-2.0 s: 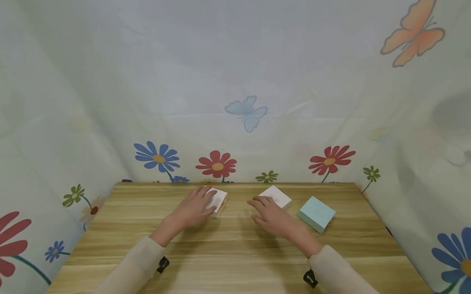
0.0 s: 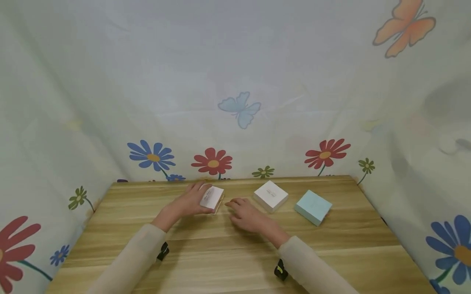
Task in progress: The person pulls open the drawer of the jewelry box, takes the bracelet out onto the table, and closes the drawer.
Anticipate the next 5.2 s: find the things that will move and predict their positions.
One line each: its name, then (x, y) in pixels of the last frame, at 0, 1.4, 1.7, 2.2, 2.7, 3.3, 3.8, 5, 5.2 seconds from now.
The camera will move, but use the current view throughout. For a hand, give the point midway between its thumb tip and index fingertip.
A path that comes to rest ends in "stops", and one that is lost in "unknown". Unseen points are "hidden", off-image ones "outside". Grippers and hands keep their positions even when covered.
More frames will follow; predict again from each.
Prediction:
white jewelry box with sliding drawer: (211, 198) (211, 200) (212, 202) (217, 210) (217, 210) (218, 210) (213, 209) stops
left hand: (209, 197) (213, 198) (214, 200) (219, 207) (220, 209) (220, 210) (217, 208) stops

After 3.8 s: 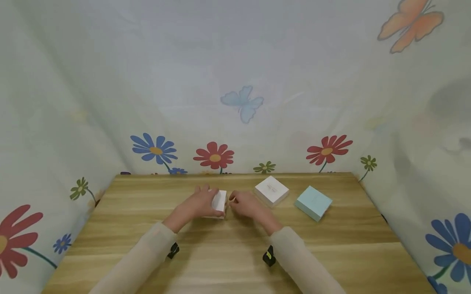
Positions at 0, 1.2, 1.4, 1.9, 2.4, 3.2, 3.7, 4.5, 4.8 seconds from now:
right hand: (226, 200) (222, 200) (222, 200) (221, 201) (223, 202) (229, 202) (232, 203) (238, 202) (242, 203)

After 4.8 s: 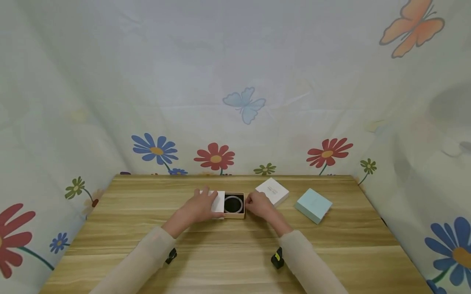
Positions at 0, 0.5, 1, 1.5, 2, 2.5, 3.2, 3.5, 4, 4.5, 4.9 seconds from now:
right hand: (242, 204) (243, 203) (243, 201) (235, 199) (228, 198) (224, 200) (221, 201) (222, 204) stops

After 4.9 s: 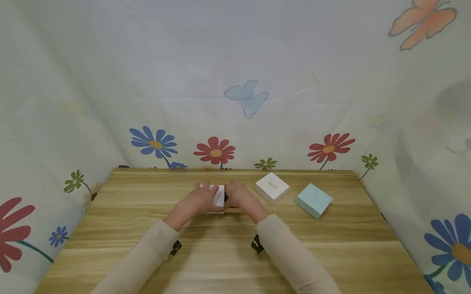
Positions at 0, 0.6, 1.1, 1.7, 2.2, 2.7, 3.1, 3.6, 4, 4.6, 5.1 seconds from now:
pale round bangle bracelet: hidden (235, 197) (240, 195) (250, 196) (257, 203) (259, 210) (259, 212) stops
right hand: (222, 200) (225, 198) (229, 194) (240, 194) (247, 202) (248, 210) (249, 211) (248, 212) (246, 212) (246, 212) (245, 201)

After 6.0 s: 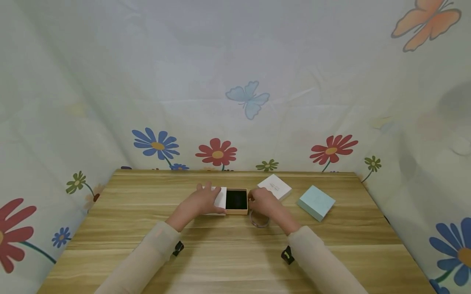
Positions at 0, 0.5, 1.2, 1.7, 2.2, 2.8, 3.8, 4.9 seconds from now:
left hand: (220, 200) (220, 199) (220, 199) (220, 199) (220, 199) (219, 198) (218, 210) (221, 207)
right hand: (244, 200) (240, 201) (230, 201) (222, 201) (222, 200) (235, 198) (244, 200) (246, 200)

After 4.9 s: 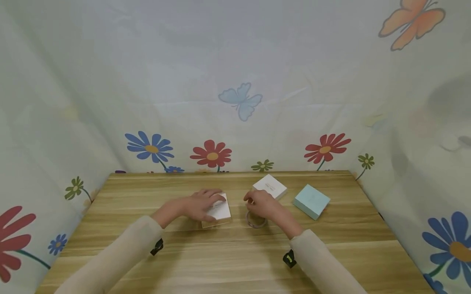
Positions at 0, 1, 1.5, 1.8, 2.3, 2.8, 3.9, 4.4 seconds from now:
left hand: (217, 209) (220, 207) (220, 207) (222, 207) (225, 207) (223, 208) (237, 199) (254, 191)
right hand: (242, 201) (243, 202) (253, 191) (258, 189) (262, 189) (264, 188) (285, 190) (291, 192)

